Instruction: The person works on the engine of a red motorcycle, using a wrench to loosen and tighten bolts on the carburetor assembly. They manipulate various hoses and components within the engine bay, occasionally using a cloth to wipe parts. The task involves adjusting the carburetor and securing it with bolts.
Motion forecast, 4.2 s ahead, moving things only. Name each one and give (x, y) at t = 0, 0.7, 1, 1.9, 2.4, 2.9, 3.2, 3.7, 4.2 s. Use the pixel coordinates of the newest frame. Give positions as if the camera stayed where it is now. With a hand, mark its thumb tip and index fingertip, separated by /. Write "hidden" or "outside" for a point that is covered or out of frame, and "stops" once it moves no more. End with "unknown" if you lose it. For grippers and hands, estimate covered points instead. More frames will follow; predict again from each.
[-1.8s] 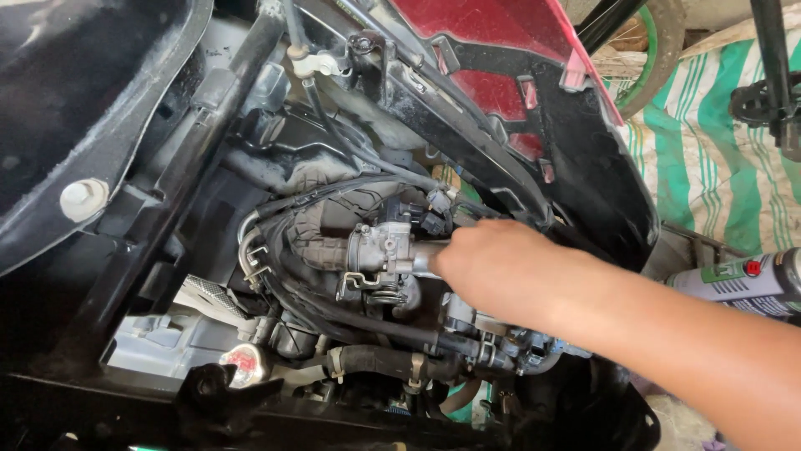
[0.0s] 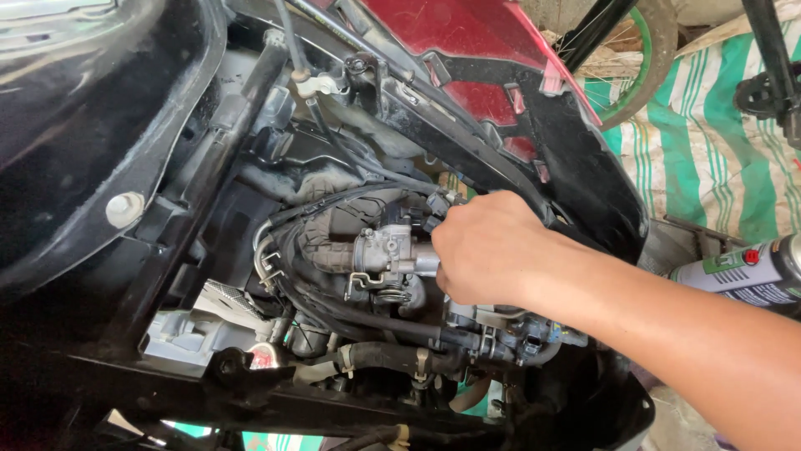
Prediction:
right hand: (439, 264)/(472, 266) (458, 271)/(485, 285) (478, 285)/(474, 299) (446, 314)/(479, 334) (450, 313)/(480, 286) (473, 313)/(479, 289) (497, 299)/(497, 283) (469, 314)/(475, 288) (462, 310)/(470, 303)

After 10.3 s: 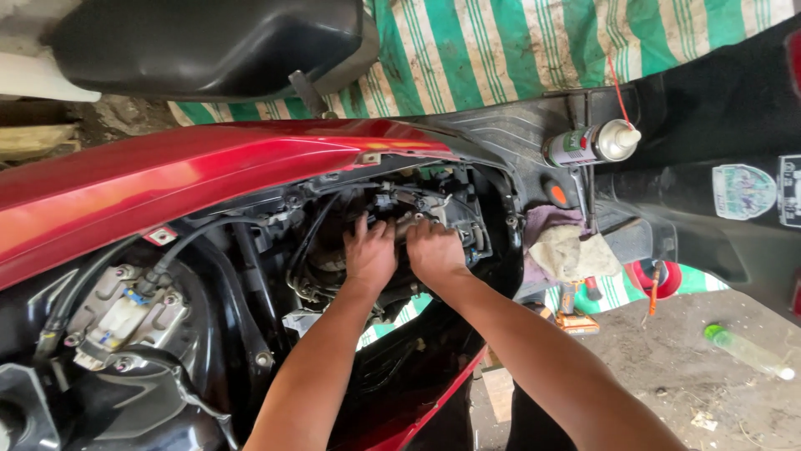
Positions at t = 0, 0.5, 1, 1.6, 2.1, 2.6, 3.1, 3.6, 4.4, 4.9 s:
dark metal T-handle socket wrench: (591, 172) (591, 172) (591, 172) (590, 174) (611, 168) (734, 197) (663, 391) (352, 298) (324, 254) (298, 274)
left hand: (391, 245)/(390, 223) (391, 249)/(390, 226) (392, 248)/(390, 225) (393, 248)/(390, 225) (393, 250)/(389, 226) (397, 249)/(389, 223) (353, 264)/(354, 231) (92, 409)/(30, 394) outside outside
right hand: (416, 239)/(420, 239) (596, 227)/(594, 227) (591, 232)/(592, 227) (585, 226)/(595, 227) (611, 197)/(598, 211) (664, 267)/(667, 265) (648, 348)/(627, 339) (318, 318)/(316, 321) (316, 258)/(311, 268) (304, 278)/(295, 284)

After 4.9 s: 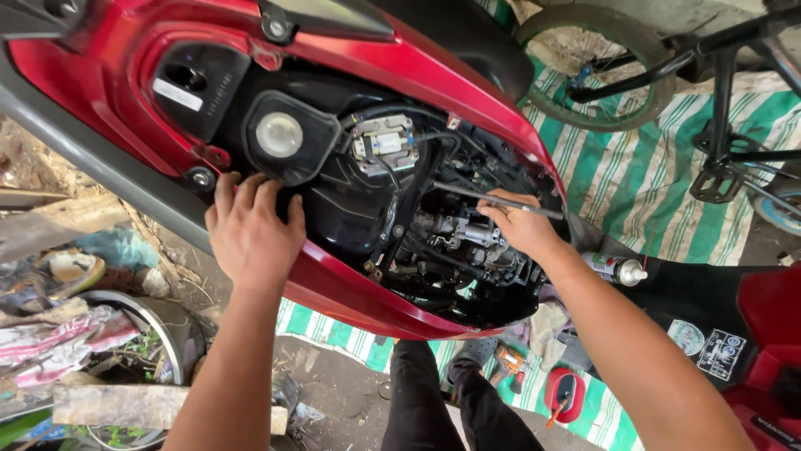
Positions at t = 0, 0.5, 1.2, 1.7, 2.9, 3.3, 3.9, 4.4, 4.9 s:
left hand: (295, 201)/(276, 187) (287, 199)/(280, 195) (287, 200)/(281, 199) stops
right hand: (483, 210)/(478, 209) (489, 207)/(484, 208) (485, 211)/(491, 206) (494, 216)/(489, 206) (485, 222)/(481, 219) (486, 216)/(487, 210) (488, 227)/(486, 224) (498, 224)/(491, 222) (491, 217)/(487, 211)

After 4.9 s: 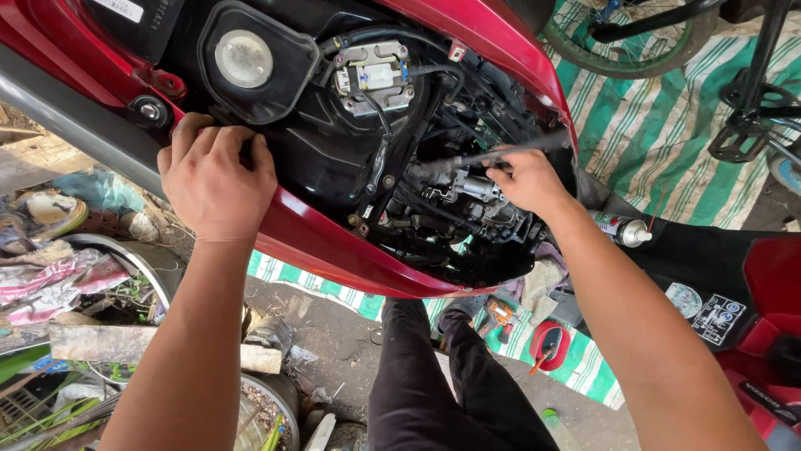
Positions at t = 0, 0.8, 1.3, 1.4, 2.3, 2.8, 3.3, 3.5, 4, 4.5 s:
dark metal T-handle socket wrench: (493, 159) (499, 153) (499, 147) (501, 148) (524, 162) (502, 175) (493, 185) (474, 178) (477, 191) (466, 180)
right hand: (490, 168)/(486, 161) (495, 171)/(487, 168) (490, 158)/(489, 156) (491, 161)/(488, 159) (502, 174)/(501, 172) (493, 193)/(491, 192) (468, 195)/(474, 192) (473, 195)/(473, 194) (471, 201)/(468, 194) (464, 193)/(466, 187)

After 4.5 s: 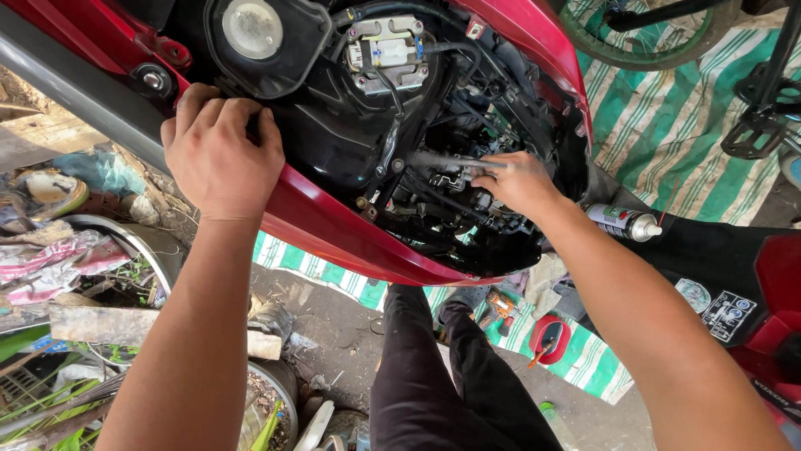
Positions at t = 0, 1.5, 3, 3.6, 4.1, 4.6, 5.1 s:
dark metal T-handle socket wrench: (476, 167) (483, 177) (487, 168) (477, 168) (492, 175) (492, 174) (492, 181)
right hand: (472, 180)/(475, 174) (482, 183)/(485, 184) (486, 179)/(491, 184) (460, 202)/(463, 169) (473, 201)/(473, 178) (461, 178)/(475, 179) (459, 180)/(476, 157)

